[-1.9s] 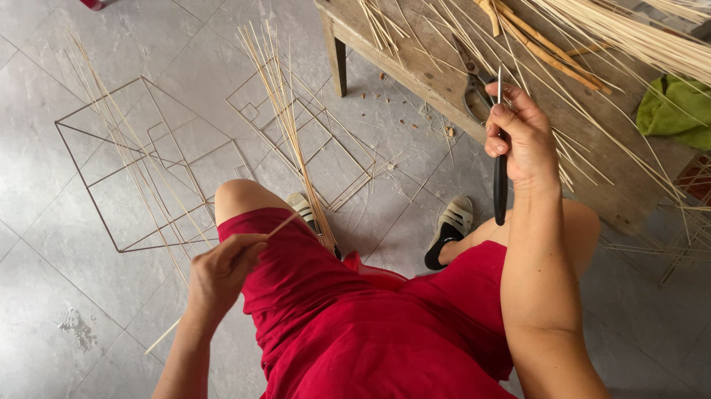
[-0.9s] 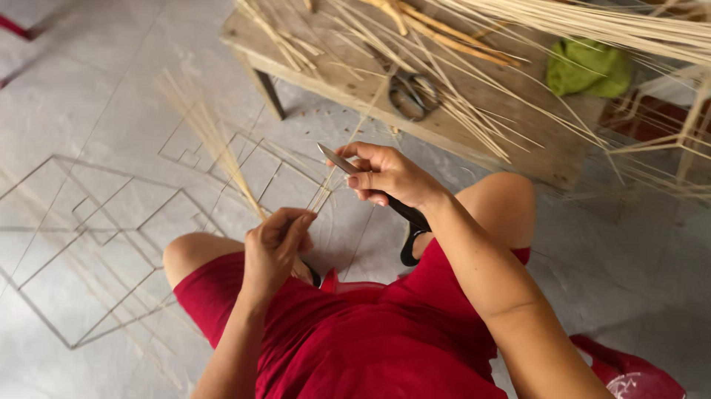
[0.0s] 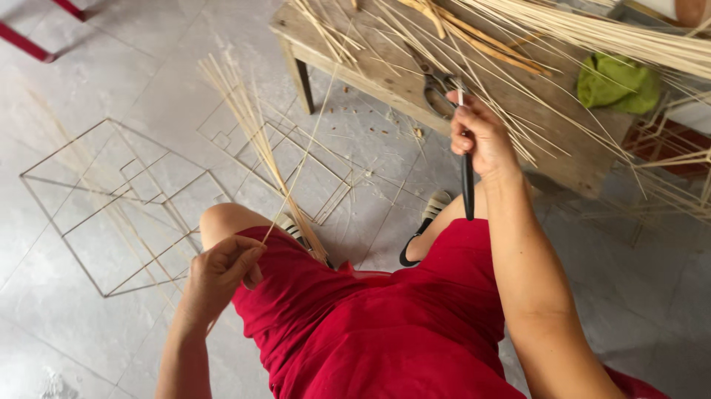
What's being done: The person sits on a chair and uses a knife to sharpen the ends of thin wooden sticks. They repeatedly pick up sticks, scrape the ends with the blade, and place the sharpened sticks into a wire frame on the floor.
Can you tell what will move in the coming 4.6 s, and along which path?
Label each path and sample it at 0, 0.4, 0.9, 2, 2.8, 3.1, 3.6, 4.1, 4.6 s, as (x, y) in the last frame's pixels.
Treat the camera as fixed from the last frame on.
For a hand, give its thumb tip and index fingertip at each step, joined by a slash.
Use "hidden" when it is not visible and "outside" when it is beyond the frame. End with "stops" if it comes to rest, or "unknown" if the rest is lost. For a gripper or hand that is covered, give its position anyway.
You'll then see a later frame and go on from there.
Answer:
black-handled knife: (465, 152) (427, 237) (393, 233) (400, 222) (398, 217) (415, 203) (425, 193) (436, 179) (436, 189)
thin wooden stick: (278, 214) (83, 230) (345, 189) (341, 222) (346, 212) (342, 221) (326, 239) (306, 261) (282, 269)
left hand: (257, 249)/(262, 250) outside (306, 218)/(304, 211) (322, 246)/(328, 238) (309, 263)/(313, 252) (303, 269)/(308, 257) (292, 279)/(295, 268) (279, 293)/(283, 282) (258, 298)/(264, 290)
right hand: (462, 111)/(454, 98) (404, 206)/(379, 180) (374, 207)/(356, 176) (380, 211)/(370, 183) (379, 207)/(371, 180) (393, 189)/(387, 163) (403, 175)/(397, 152) (415, 157)/(410, 137) (418, 158)/(411, 142)

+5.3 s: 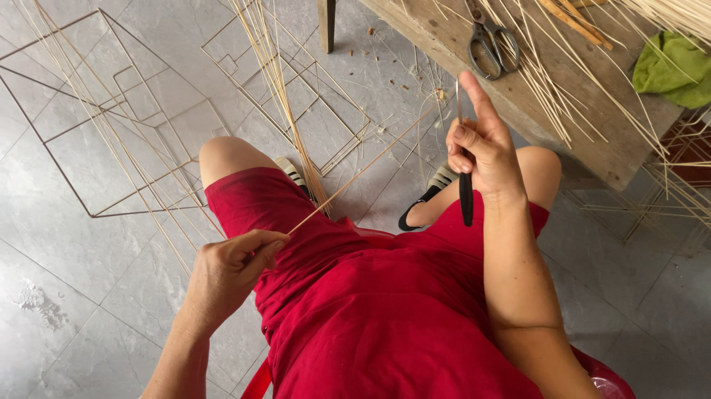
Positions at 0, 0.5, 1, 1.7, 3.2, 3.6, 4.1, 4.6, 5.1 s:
black-handled knife: (463, 154) (449, 166) (466, 148) (467, 170) (472, 160) (485, 159) (474, 154) (437, 183) (493, 151)
thin wooden stick: (304, 221) (302, 219) (296, 224) (312, 191) (317, 224) (301, 222) (302, 225) (324, 216) (309, 220)
left hand: (280, 245)/(285, 238) (278, 243)/(284, 236) (270, 247)/(275, 238) (294, 222)/(304, 223) (306, 236)/(313, 227) (293, 231)/(299, 225) (294, 234)/(300, 228) (311, 226)/(321, 225) (300, 226)/(310, 226)
right hand: (456, 128)/(462, 77) (442, 144)/(433, 102) (465, 117)/(460, 90) (453, 135)/(447, 109) (457, 129)/(451, 113) (477, 127)/(477, 84) (462, 120)/(470, 77) (415, 175)/(423, 110) (507, 108)/(525, 74)

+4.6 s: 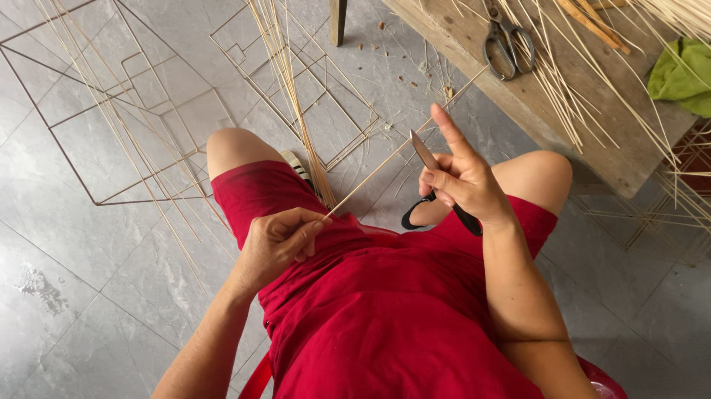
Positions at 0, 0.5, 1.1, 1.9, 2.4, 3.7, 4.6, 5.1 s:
black-handled knife: (446, 184) (501, 153) (476, 177) (444, 175) (438, 170) (438, 169) (431, 201) (428, 204)
thin wooden stick: (330, 213) (315, 216) (117, 116) hidden hidden hidden hidden hidden
thin wooden stick: hidden hidden hidden hidden hidden (339, 110) (401, 168) (381, 190)
left hand: (318, 222)/(327, 222) (306, 222)/(315, 222) (103, 93)/(108, 94) (300, 103)/(302, 101) (308, 115)/(299, 119) (336, 106)/(345, 109) (382, 184)/(386, 176) (369, 200)/(369, 194)
right hand: (424, 175)/(435, 110) (518, 111)/(537, 77) (474, 130)/(465, 124) (425, 151)/(425, 131) (417, 149)/(417, 128) (420, 146)/(419, 125) (412, 191)/(406, 155) (410, 194)/(408, 161)

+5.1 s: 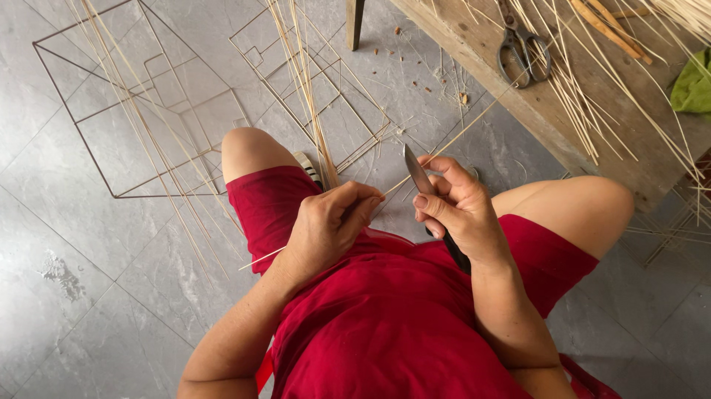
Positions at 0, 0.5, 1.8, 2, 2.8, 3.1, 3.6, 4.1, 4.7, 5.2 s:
black-handled knife: (435, 207) (445, 204) (472, 185) (477, 180) (483, 176) (492, 169) (482, 175) (450, 181) (447, 188) (461, 182)
thin wooden stick: (389, 192) (382, 197) (382, 193) (381, 190) (345, 212) (333, 220) (301, 216) (206, 95) (358, 112) (476, 122)
left hand: (376, 202)/(377, 195) (373, 205)/(371, 201) (336, 226)/(337, 219) (337, 227)/(337, 214) (328, 224)/(333, 216) (320, 229)/(324, 221) (302, 219)/(308, 214) (178, 56)/(196, 62) (356, 116)/(360, 107) (380, 181)/(385, 164)
right hand: (418, 197)/(417, 163) (426, 191)/(426, 160) (457, 165)/(460, 136) (461, 162)/(462, 134) (469, 155)/(468, 129) (482, 144)/(483, 120) (475, 143)/(481, 108) (440, 154)/(444, 120) (437, 176)/(434, 123) (452, 165)/(446, 124)

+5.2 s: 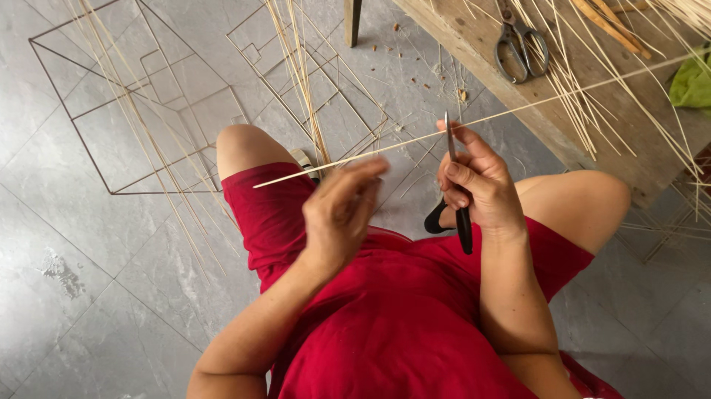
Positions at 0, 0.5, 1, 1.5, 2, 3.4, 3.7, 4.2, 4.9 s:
black-handled knife: (458, 183) (441, 197) (442, 192) (440, 193) (435, 196) (453, 182) (443, 189) (463, 179) (474, 172)
thin wooden stick: (472, 123) (425, 146) (420, 157) (418, 157) (415, 159) (401, 170) (398, 171) (371, 193) (343, 211)
left hand: (376, 183)/(381, 166) (379, 188)/(382, 186) (367, 197)/(369, 193) (366, 199)/(366, 198) (369, 206)/(368, 195) (345, 213)/(346, 210) (358, 207)/(355, 207) (337, 217)/(336, 216) (331, 222)/(325, 219)
right hand: (448, 167)/(442, 126) (429, 178)/(422, 135) (424, 175)/(418, 149) (421, 177)/(416, 152) (416, 181)/(411, 157) (436, 165)/(431, 141) (425, 172)/(419, 151) (445, 161)/(442, 137) (460, 149)/(455, 130)

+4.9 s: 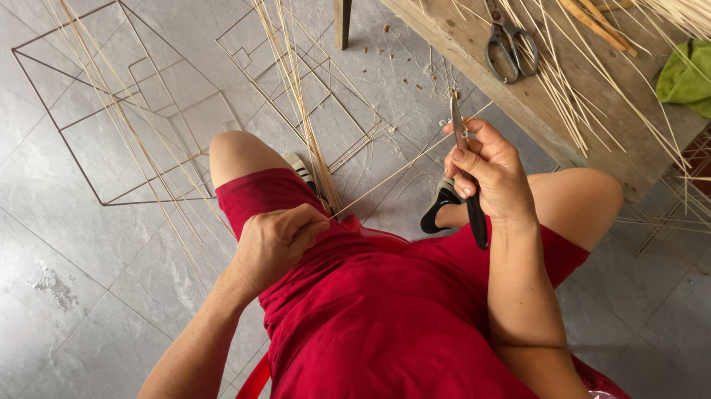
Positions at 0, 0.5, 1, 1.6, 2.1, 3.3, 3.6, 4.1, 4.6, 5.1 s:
black-handled knife: (469, 172) (483, 167) (466, 172) (428, 194) (484, 172) (423, 176) stops
thin wooden stick: (339, 214) (322, 224) (333, 203) (380, 190) (329, 217) hidden hidden hidden hidden hidden
left hand: (327, 225)/(321, 223) (318, 231)/(311, 230) (336, 193)/(338, 199) (390, 171)/(394, 172) (327, 221)/(329, 222) (218, 89)/(217, 90) (301, 122)/(301, 117) (308, 126)/(301, 129) (302, 125)/(303, 127) (302, 122)/(299, 118)
right hand: (454, 149)/(449, 130) (475, 138)/(470, 122) (449, 145)/(445, 116) (409, 179)/(394, 148) (490, 130)/(483, 109) (410, 151)/(404, 142) (404, 148)/(397, 144) (396, 152)/(391, 141) (395, 150)/(390, 140) (397, 144)/(394, 132)

